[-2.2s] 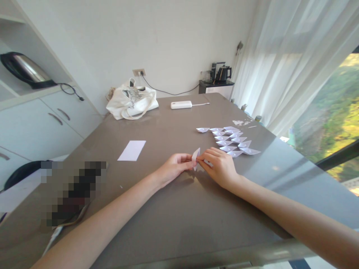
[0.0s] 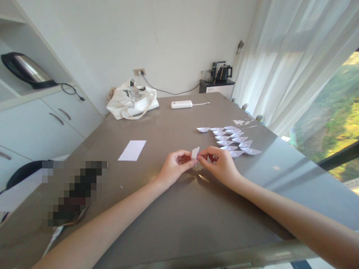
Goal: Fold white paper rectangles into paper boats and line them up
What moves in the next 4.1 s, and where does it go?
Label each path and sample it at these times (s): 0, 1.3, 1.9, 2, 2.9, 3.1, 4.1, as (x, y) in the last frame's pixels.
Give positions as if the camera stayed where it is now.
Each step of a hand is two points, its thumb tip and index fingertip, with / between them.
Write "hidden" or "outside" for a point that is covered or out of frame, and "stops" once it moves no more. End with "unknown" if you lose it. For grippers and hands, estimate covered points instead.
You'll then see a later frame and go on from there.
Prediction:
white paper boat: (195, 155) (195, 159) (195, 162) (195, 162) (198, 157) (199, 156) (193, 160)
left hand: (199, 162)/(197, 159) (199, 159)/(199, 162) (197, 161)/(199, 163) (197, 162)/(198, 164) (192, 159)/(192, 158) (193, 163)/(194, 160) (187, 160)/(187, 162)
right hand: (200, 157)/(199, 160) (199, 157)/(202, 154) (198, 155)/(195, 153) (198, 156)/(195, 155) (202, 151)/(204, 154) (204, 151)/(206, 154) (203, 157)/(200, 154)

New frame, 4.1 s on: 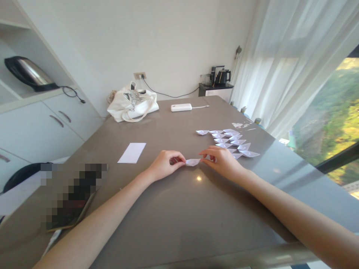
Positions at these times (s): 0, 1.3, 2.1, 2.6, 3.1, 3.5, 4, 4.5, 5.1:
white paper boat: (192, 162) (201, 147) (203, 135) stops
left hand: (186, 163)/(186, 164) (182, 152)/(182, 158) (184, 153)/(183, 159) (184, 153)/(183, 159) (170, 151)/(171, 151) (141, 157)/(132, 150) (138, 155)/(132, 150) stops
right hand: (202, 159)/(199, 157) (212, 143)/(210, 147) (212, 132)/(210, 134) (212, 132)/(209, 133) (200, 150)/(196, 151) (190, 161)/(184, 161) (193, 165)/(186, 166) stops

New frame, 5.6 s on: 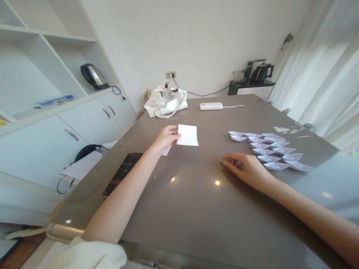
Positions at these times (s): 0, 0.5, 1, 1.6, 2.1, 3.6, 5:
white paper rectangle: (187, 135) (218, 161) (219, 163) (217, 171) (218, 172) (219, 174) (219, 175)
left hand: (182, 136)/(180, 128) (214, 157)/(206, 154) (212, 160)/(209, 153) (206, 163)/(208, 165) (204, 165)/(209, 168) (210, 182)/(217, 171) (212, 166)/(217, 169)
right hand: (226, 162)/(222, 160) (229, 158)/(228, 160) (227, 160)/(232, 163) (233, 167)/(225, 171) (235, 172)/(225, 173) (234, 173)/(226, 175) (235, 174)/(218, 168)

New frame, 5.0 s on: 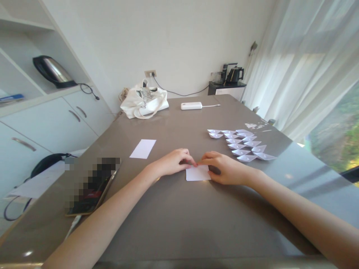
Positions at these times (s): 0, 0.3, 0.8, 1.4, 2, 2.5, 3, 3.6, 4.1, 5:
white paper rectangle: (198, 173) (198, 173) (198, 173) (198, 173) (198, 173) (198, 174) (199, 173) (199, 175) (198, 160) (198, 165)
left hand: (192, 166)/(196, 168) (191, 166)/(196, 167) (192, 166)/(201, 167) (178, 163)/(186, 168) (196, 163)/(187, 165) (194, 163)/(187, 164) (185, 164)/(178, 167) (197, 180)/(194, 168) (196, 156)/(191, 156) (206, 162)/(206, 160)
right hand: (212, 171)/(197, 167) (212, 169)/(202, 168) (218, 167)/(210, 169) (219, 167)/(211, 169) (201, 162)/(209, 166) (198, 163)/(208, 165) (210, 161)/(215, 165) (209, 160)/(209, 162) (204, 158)/(205, 160) (202, 162)/(206, 165)

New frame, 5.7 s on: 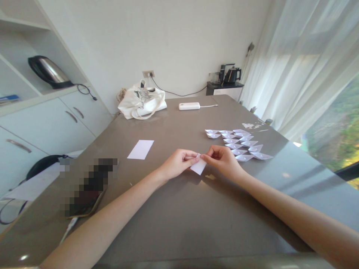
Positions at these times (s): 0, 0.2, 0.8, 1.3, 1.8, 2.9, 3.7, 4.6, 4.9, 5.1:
white paper rectangle: (199, 165) (200, 165) (198, 163) (193, 163) (195, 159) (196, 159) (196, 157) (195, 167) (195, 167) (193, 164)
left hand: (203, 160)/(204, 158) (203, 160)/(205, 160) (201, 157)/(202, 160) (196, 159)/(199, 160) (197, 155)/(200, 155) (196, 155)/(197, 147) (195, 153)/(196, 145) (202, 157)/(200, 161) (201, 156)/(198, 160) (198, 153)/(196, 156)
right hand: (201, 156)/(209, 161) (201, 155)/(209, 160) (201, 154)/(206, 157) (200, 162)/(202, 164) (201, 155)/(207, 151) (200, 157)/(206, 147) (198, 160)/(200, 140) (196, 163)/(202, 178) (195, 163)/(199, 178) (194, 165)/(202, 180)

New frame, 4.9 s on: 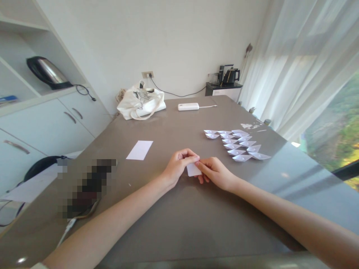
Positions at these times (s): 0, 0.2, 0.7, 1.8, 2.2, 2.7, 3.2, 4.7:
white paper rectangle: (194, 167) (191, 164) (192, 163) (193, 157) (196, 152) (196, 158) (197, 161) (197, 169)
left hand: (200, 157)/(197, 161) (196, 154)/(195, 156) (196, 151)/(195, 154) (192, 147)/(192, 157) (189, 146)/(194, 139) (197, 155)/(199, 147) (200, 157)/(198, 151) (194, 167)/(192, 164)
right hand: (194, 163)/(198, 179) (193, 165)/(201, 180) (195, 164)/(202, 180) (196, 160)/(200, 174) (200, 157)/(201, 169) (202, 150)/(201, 161) (198, 155)/(199, 155) (204, 164)/(197, 164)

